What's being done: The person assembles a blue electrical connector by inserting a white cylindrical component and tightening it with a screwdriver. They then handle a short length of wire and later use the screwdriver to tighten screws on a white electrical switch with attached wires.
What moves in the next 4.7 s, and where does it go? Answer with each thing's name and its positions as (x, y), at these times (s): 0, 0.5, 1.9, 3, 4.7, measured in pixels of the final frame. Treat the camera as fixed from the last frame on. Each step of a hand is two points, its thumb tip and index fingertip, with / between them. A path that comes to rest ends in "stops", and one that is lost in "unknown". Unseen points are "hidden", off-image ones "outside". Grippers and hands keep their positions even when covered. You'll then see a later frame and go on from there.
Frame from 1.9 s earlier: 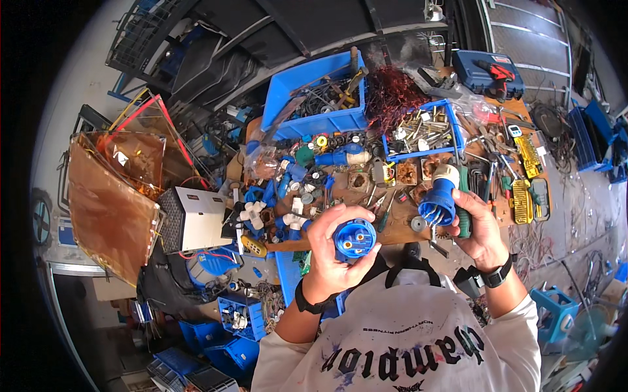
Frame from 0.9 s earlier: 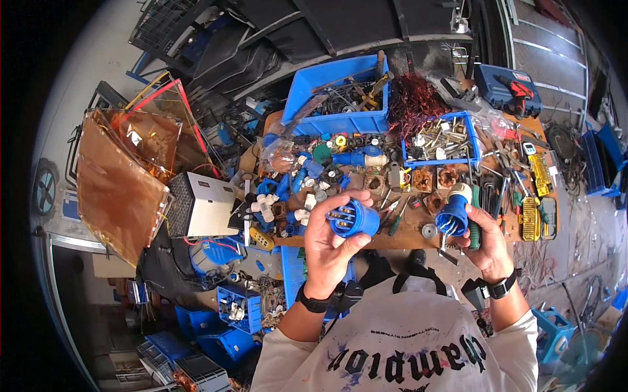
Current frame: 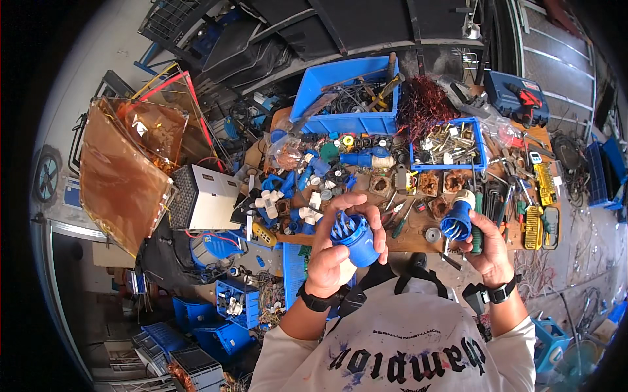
blue plug insert with metal pins: (354, 240) (353, 243) (301, 243) (298, 217) (306, 199)
blue connector housing with white cap: (458, 218) (450, 219) (420, 210) (359, 224) (359, 224)
large green-handled screwdriver: (476, 232) (471, 231) (442, 216) (443, 199) (300, 209)
left hand: (343, 251)/(362, 195) (374, 260)/(359, 214) (278, 258)/(286, 197) (268, 209)/(300, 195) (281, 174)/(308, 178)
right hand: (473, 212)/(466, 215) (467, 212)/(461, 214) (436, 200)/(434, 203) (438, 188)/(436, 193) (294, 231)/(317, 200)

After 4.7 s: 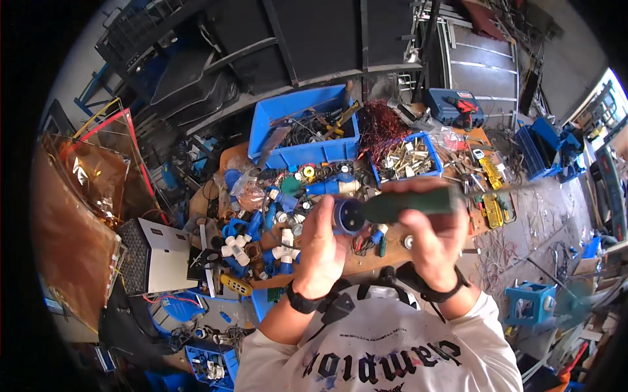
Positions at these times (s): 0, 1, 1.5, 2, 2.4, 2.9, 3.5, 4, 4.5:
blue plug insert with metal pins: (348, 216) (333, 238) (327, 234) (330, 240) (331, 233) (326, 232) (332, 224) (351, 228) (393, 212)
large green-handled screwdriver: (422, 203) (442, 250) (393, 248) (479, 276) (394, 248) (484, 279) (460, 242) (391, 230) (404, 251)
left hand: (318, 193)/(343, 195) (301, 223)/(327, 217) (302, 222)/(329, 215) (297, 228)/(325, 218) (301, 216)/(326, 208) (295, 217)/(320, 215) (304, 210)/(326, 209) (324, 213)/(345, 209) (319, 228)/(334, 220)
right hand: (419, 227)/(440, 190) (437, 273)/(452, 232) (371, 263)/(389, 236) (486, 311)/(511, 267) (369, 265)/(390, 236) (499, 315)/(518, 282) (456, 247)/(470, 225) (358, 251)/(368, 205) (417, 200)/(389, 207)

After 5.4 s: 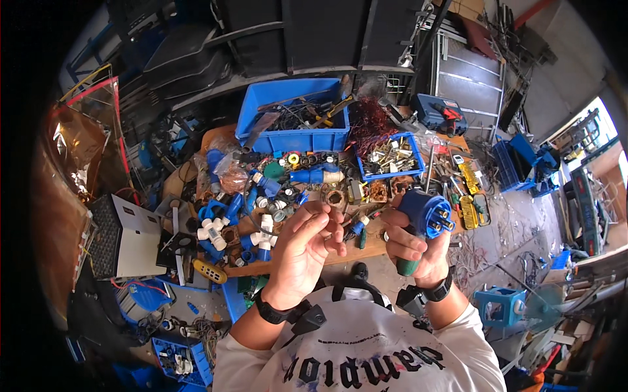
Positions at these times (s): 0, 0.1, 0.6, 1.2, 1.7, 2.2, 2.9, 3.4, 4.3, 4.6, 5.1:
blue plug insert with metal pins: (426, 214) (431, 219) (431, 234) (425, 231) (400, 222) (359, 228) (314, 227) (311, 248) (327, 231) stops
large green-handled screwdriver: (409, 253) (409, 256) (409, 265) (408, 264) (400, 258) (400, 236) (417, 245) (428, 269) (408, 280) (406, 278) (396, 269)
short grey cable: hidden hidden hidden hidden hidden hidden (389, 209) (389, 209) (393, 206) (394, 203) (370, 189)
left hand: (320, 217)/(328, 209) (315, 218)/(323, 210) (310, 216)/(315, 210) (322, 202)/(323, 177) (366, 259)/(358, 203) (362, 258)/(350, 211) (318, 244)/(307, 218) (316, 255)/(308, 244) (362, 231)/(357, 218) (364, 224)/(360, 223) (359, 222)/(369, 228)
right hand: (439, 200)/(395, 197) (447, 204)/(401, 202) (448, 215)/(403, 214) (443, 214)/(398, 209) (426, 206)/(381, 199) (370, 237)/(372, 202) (396, 244)/(399, 223) (416, 267)/(416, 262) (402, 287)/(401, 280) (398, 283)/(398, 277) (388, 274)/(388, 268)

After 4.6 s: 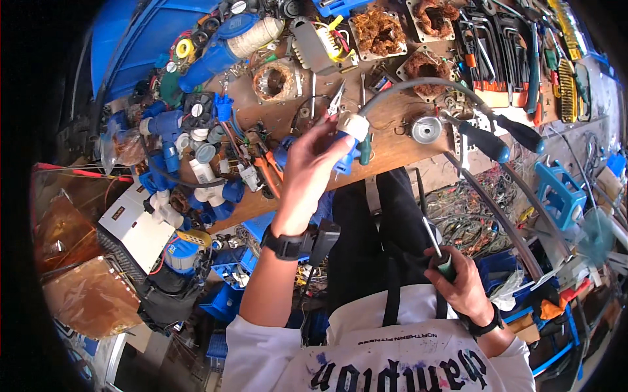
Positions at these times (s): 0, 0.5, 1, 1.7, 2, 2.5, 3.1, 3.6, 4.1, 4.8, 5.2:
blue connector housing with white cap: (346, 140) (319, 203) (274, 239) (236, 254) (246, 254) (259, 243) (283, 264) (289, 271) (268, 268) (249, 254) (247, 244)
large green-handled screwdriver: (446, 266) (426, 265) (402, 256) (380, 165) (379, 130) (350, 121) stops
short grey cable: (430, 81) (324, 67) (246, 89) (206, 74) (274, 31) (351, 85) (407, 185) (409, 197) (517, 182) (398, 127) (367, 114)
left hand: (350, 137)/(347, 125) (315, 180)/(350, 184) (264, 190)/(311, 209) (252, 257)/(274, 225) (270, 266)/(274, 229) (290, 257)/(274, 223) (310, 268)/(294, 250) (314, 273)/(299, 255) (288, 270)/(276, 258) (281, 260)/(263, 239) (270, 248)/(251, 218)
right hand: (428, 274)/(432, 253) (406, 275)/(410, 252) (373, 259)/(379, 235) (372, 161)/(371, 153) (375, 133)/(390, 113) (265, 185)/(272, 154) (341, 146)/(326, 221) (336, 163)/(327, 238) unknown

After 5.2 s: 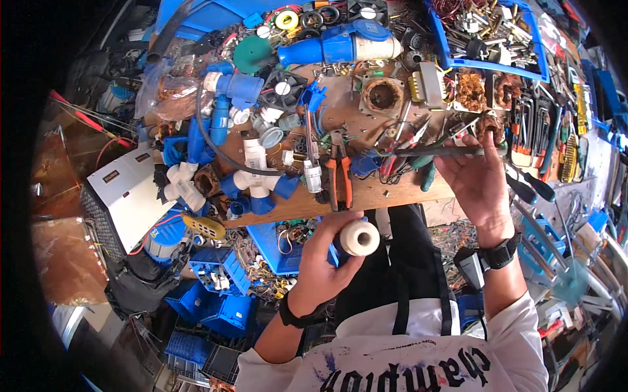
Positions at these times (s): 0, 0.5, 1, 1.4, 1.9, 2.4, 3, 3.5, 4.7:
blue plug insert with metal pins: (366, 164) (366, 164) (366, 164) (368, 158) (404, 282) outside hidden hidden hidden
blue connector housing with white cap: (353, 241) (344, 223) (429, 210) (446, 222) (493, 283) hidden hidden hidden hidden
short grey cable: (448, 151) (445, 108) stops
left hand: (362, 248)/(355, 216) (359, 236)/(344, 212) (382, 190)/(366, 159) (363, 173)/(363, 148) (419, 289)/(430, 251) unknown
right hand: (492, 136)/(468, 139) (465, 161)/(441, 157) (447, 203)/(432, 199) (475, 213)/(450, 202) (493, 302)/(518, 248) unknown

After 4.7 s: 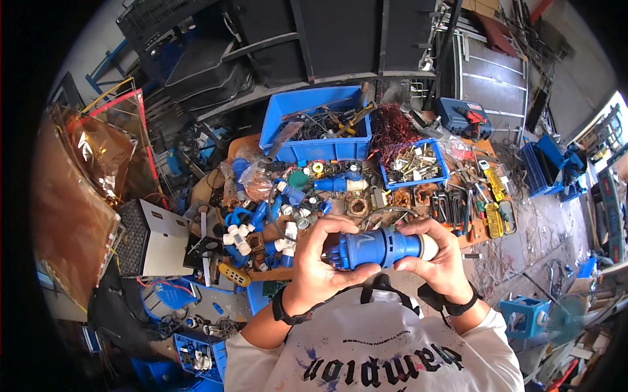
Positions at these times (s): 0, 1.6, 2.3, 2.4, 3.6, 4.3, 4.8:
blue plug insert with metal pins: (353, 250) (342, 261) (345, 255) (342, 254) (328, 248) (322, 244) (321, 248)
blue connector housing with white cap: (404, 248) (375, 262) (375, 254) (374, 253) (377, 247) (369, 244) (368, 247)
left hand: (379, 267)/(354, 230) (353, 269)/(344, 243) (348, 264)/(342, 237) (351, 264)/(344, 231) (339, 267)/(322, 227) (335, 268)/(322, 228) (341, 271)/(329, 234)
right hand: (393, 269)/(401, 234) (369, 284)/(374, 248) (370, 276)/(368, 241) (370, 274)/(368, 238) (367, 271)/(373, 235) (364, 270)/(368, 231) (366, 270)/(364, 236)

